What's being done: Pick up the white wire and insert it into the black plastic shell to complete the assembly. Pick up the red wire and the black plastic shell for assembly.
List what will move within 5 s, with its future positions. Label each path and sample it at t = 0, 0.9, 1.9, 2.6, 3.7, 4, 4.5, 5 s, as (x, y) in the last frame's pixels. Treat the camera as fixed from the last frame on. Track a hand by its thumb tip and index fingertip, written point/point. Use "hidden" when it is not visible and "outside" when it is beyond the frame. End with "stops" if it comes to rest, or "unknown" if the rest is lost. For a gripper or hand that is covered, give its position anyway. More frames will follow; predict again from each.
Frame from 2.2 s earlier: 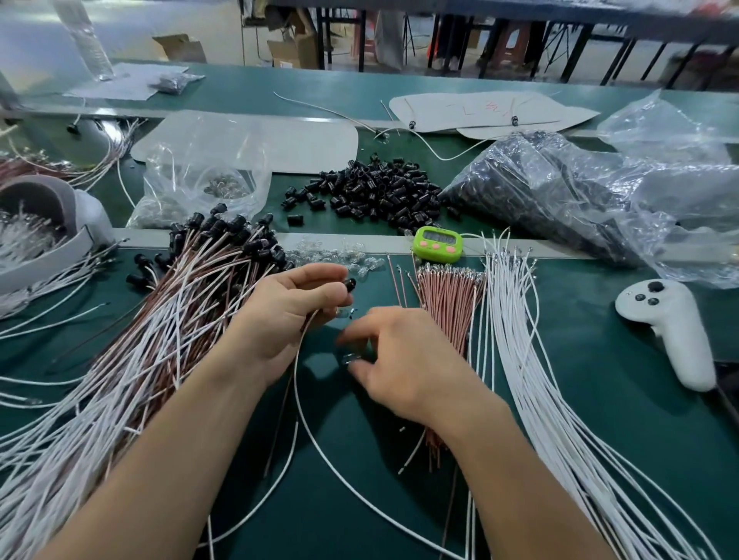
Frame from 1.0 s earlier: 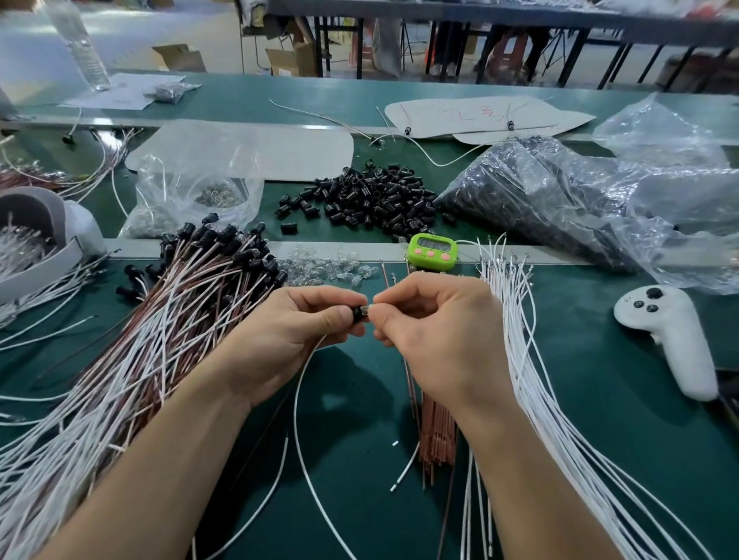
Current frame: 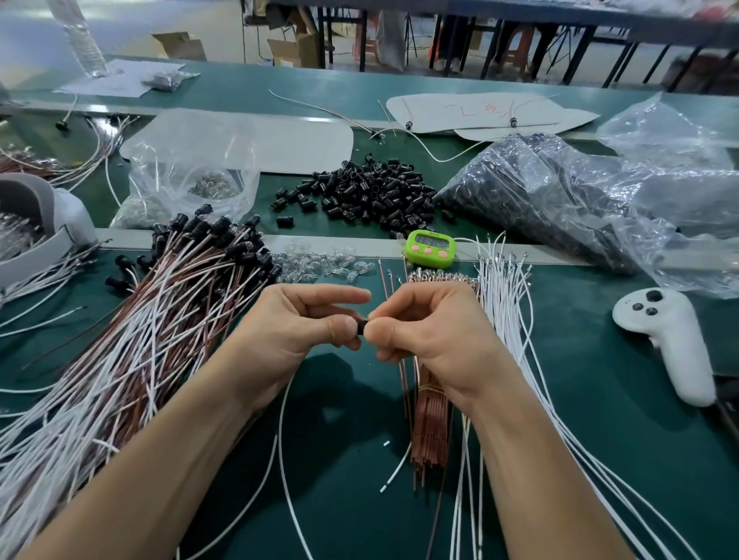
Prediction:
black plastic shell with white and red wires: (360, 327) (358, 310) (101, 143) (123, 236) hidden hidden hidden hidden
left hand: (366, 337)/(370, 301) (354, 314)/(371, 284) (87, 148)/(110, 126) (110, 239)/(124, 225) (147, 286)/(146, 263) (223, 281)/(216, 254) (357, 286)/(375, 280) (381, 233)/(403, 220)
right hand: (356, 333)/(368, 325) (362, 287)/(337, 303) (83, 390)/(67, 439) (259, 436)/(271, 430) (395, 344)/(405, 344) (394, 335)/(396, 325) (371, 333)/(390, 313) (397, 306)/(415, 311)

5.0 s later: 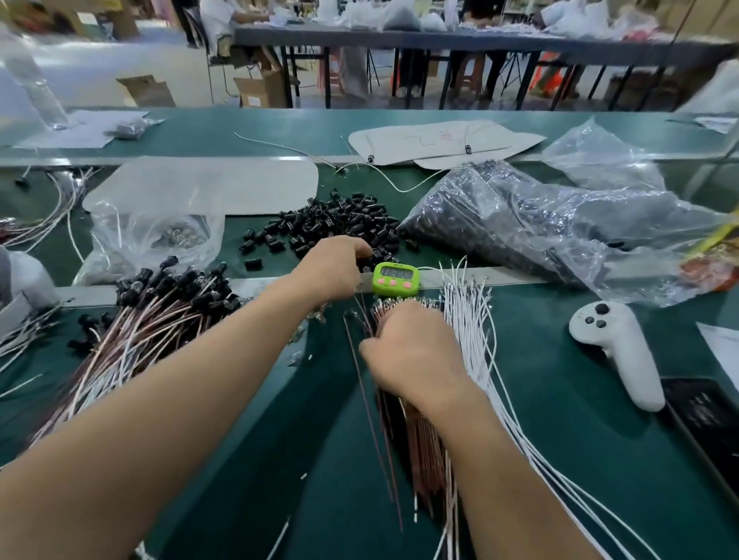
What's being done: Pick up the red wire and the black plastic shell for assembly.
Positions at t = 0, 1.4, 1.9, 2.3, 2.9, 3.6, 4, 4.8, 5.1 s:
red wire: hidden (353, 365) (354, 349) (358, 343) (397, 296) (391, 289) (399, 291) (420, 309) (417, 317)
left hand: (348, 270)/(369, 255) (360, 252)/(368, 241) (360, 252)/(364, 250) (335, 252)/(355, 257) (338, 287)/(339, 279) (331, 367)/(333, 351) (324, 366)/(327, 350) (325, 366)/(326, 332) (324, 362)/(329, 328)
right hand: (366, 343)/(384, 345) (357, 344)/(356, 351) (354, 353)/(351, 360) (355, 351)/(350, 355) (377, 320)/(374, 320) (369, 307)/(366, 315) (380, 302)/(376, 309) (332, 350)/(323, 346) (329, 342)/(326, 340)

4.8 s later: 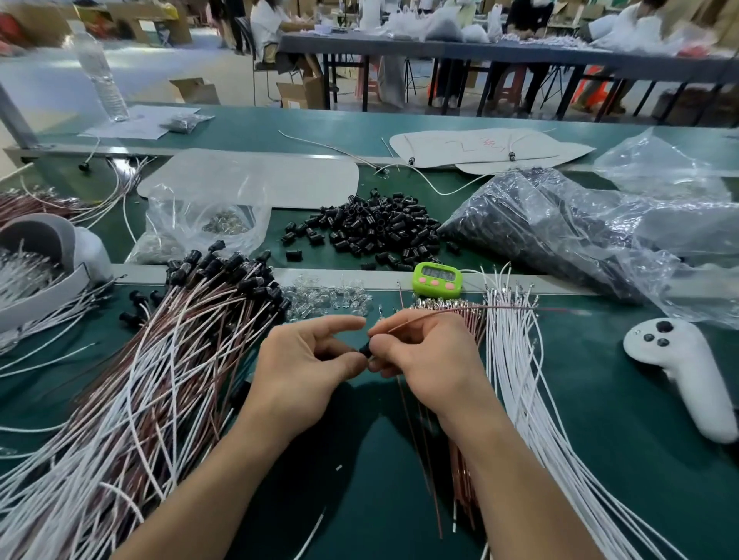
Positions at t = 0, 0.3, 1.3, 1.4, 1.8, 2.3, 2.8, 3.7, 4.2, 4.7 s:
black plastic shell: (365, 350) (371, 342) (351, 344) (350, 341) (364, 340) (358, 341) (360, 342) (355, 351) (362, 351) (356, 351)
red wire: (468, 307) (465, 315) (475, 319) (470, 315) (476, 308) (439, 307) (436, 301) (418, 304) (397, 321) (382, 332)
left hand: (362, 359)/(367, 324) (366, 353)/(373, 318) (355, 353)/(367, 330) (357, 350)/(368, 334) (369, 352)/(372, 295) (365, 353)/(370, 298) (353, 358)/(365, 322) (349, 363)/(370, 340) (353, 366)/(377, 339) (343, 363)/(366, 335)
right hand: (371, 343)/(365, 337) (370, 334)/(370, 330) (382, 320)/(379, 321) (378, 324)/(376, 325) (373, 323)/(371, 328) (366, 324)/(368, 328) (379, 323)/(374, 328) (388, 316)/(386, 322) (374, 331)/(375, 348) (396, 311)/(385, 321)

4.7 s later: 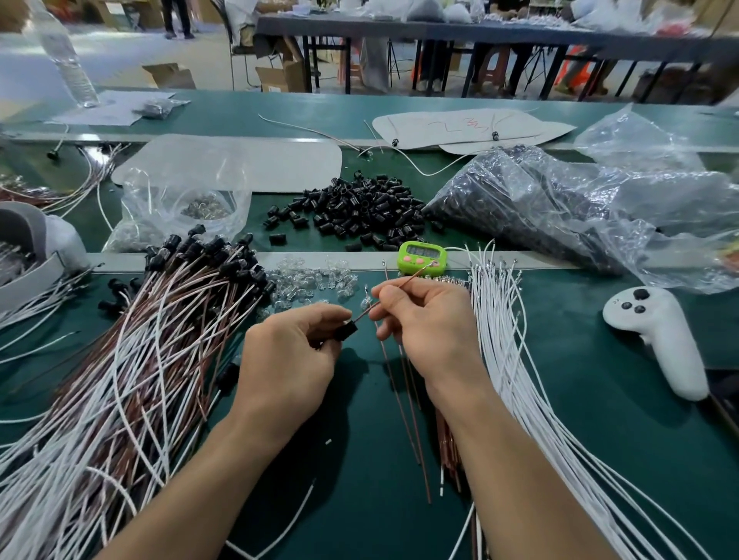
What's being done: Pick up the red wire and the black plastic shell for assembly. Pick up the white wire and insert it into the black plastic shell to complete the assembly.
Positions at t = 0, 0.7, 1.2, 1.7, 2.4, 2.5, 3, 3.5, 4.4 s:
black plastic shell: (344, 330) (348, 327) (337, 326) (347, 321) (354, 316) (355, 317) (359, 320) (355, 315) (324, 299)
red wire: (369, 309) (361, 308) (348, 315) (345, 324) (345, 323) (347, 324) (351, 329) (347, 324) (316, 311)
white wire: hidden hidden hidden hidden (488, 438) (488, 438) (515, 476) (454, 386) (331, 366)
left hand: (332, 343)/(353, 313) (354, 347)/(357, 298) (345, 342)/(349, 289) (359, 337)/(359, 293) (356, 325)/(358, 314) (357, 327)/(359, 315) (361, 330)/(363, 321) (358, 326)/(360, 316) (325, 305)/(329, 299)
right hand: (383, 288)/(372, 299) (356, 305)/(347, 314) (385, 282)/(379, 289) (359, 310)/(351, 308) (469, 308)/(508, 333) (474, 348)/(522, 358) (529, 362)/(530, 359) (498, 253)/(487, 257) (326, 395)/(341, 407)

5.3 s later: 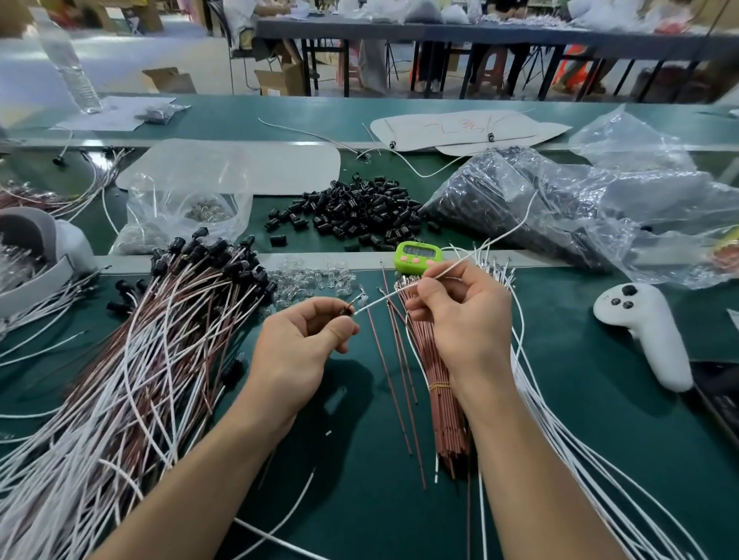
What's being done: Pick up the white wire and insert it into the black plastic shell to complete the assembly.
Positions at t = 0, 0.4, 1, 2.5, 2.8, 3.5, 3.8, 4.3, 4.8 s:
black plastic shell: (345, 314) (345, 317) (346, 314) (351, 318) (354, 325) (348, 322) (352, 319) (355, 322) (359, 328)
red wire: (336, 326) (337, 325) (335, 325) (340, 330) (342, 334) (339, 332) (341, 330) (344, 332) (346, 339)
white wire: (462, 260) (453, 258) (458, 288) (476, 288) (477, 286) (478, 289) (478, 288) (478, 289) (479, 300)
left hand: (349, 322)/(350, 312) (355, 321)/(353, 305) (354, 322)/(353, 310) (360, 327)/(359, 319) (365, 335)/(361, 321) (361, 333)/(359, 309) (361, 326)/(361, 308) (361, 326)/(353, 312) (369, 341)/(363, 319)
right hand: (423, 283)/(421, 279) (415, 284)/(412, 286) (377, 310)/(372, 307) (370, 302)/(376, 328) (373, 304)/(378, 326) (373, 305)/(382, 335) (369, 312)/(377, 333) (375, 312)/(377, 336) (368, 312)/(376, 339)

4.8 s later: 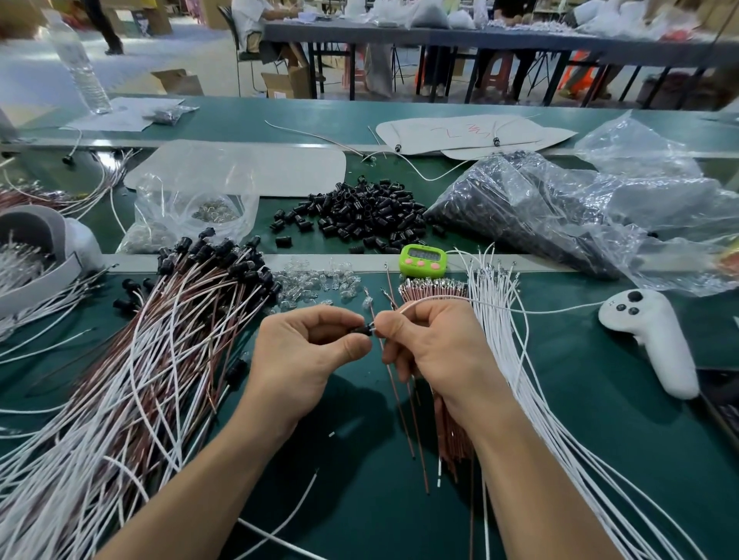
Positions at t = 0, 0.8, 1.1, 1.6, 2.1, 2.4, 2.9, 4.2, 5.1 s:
black plastic shell: (364, 330) (352, 318) (351, 323) (365, 324) (356, 328) (358, 330) (347, 310) (328, 294) (359, 316)
red wire: (351, 341) (343, 329) (343, 332) (353, 336) (349, 335) (346, 335) (342, 335) (327, 375) (351, 355)
white wire: (485, 304) (475, 298) (477, 305) (479, 297) (476, 303) (475, 303) (420, 271) (373, 341) (490, 379)
left hand: (374, 343)/(368, 321) (362, 325)/(356, 308) (363, 333)/(357, 311) (368, 328)/(366, 311) (373, 337)/(362, 311) (370, 341)/(366, 316) (352, 322)/(350, 313) (334, 301)/(329, 292) (371, 329)/(361, 303)
right hand: (373, 314)/(381, 341) (376, 315)/(374, 329) (370, 315)/(364, 328) (382, 318)/(379, 333) (372, 319)/(368, 332) (366, 323)/(366, 336) (336, 344)/(334, 348) (351, 325)/(354, 279) (358, 335)/(341, 346)

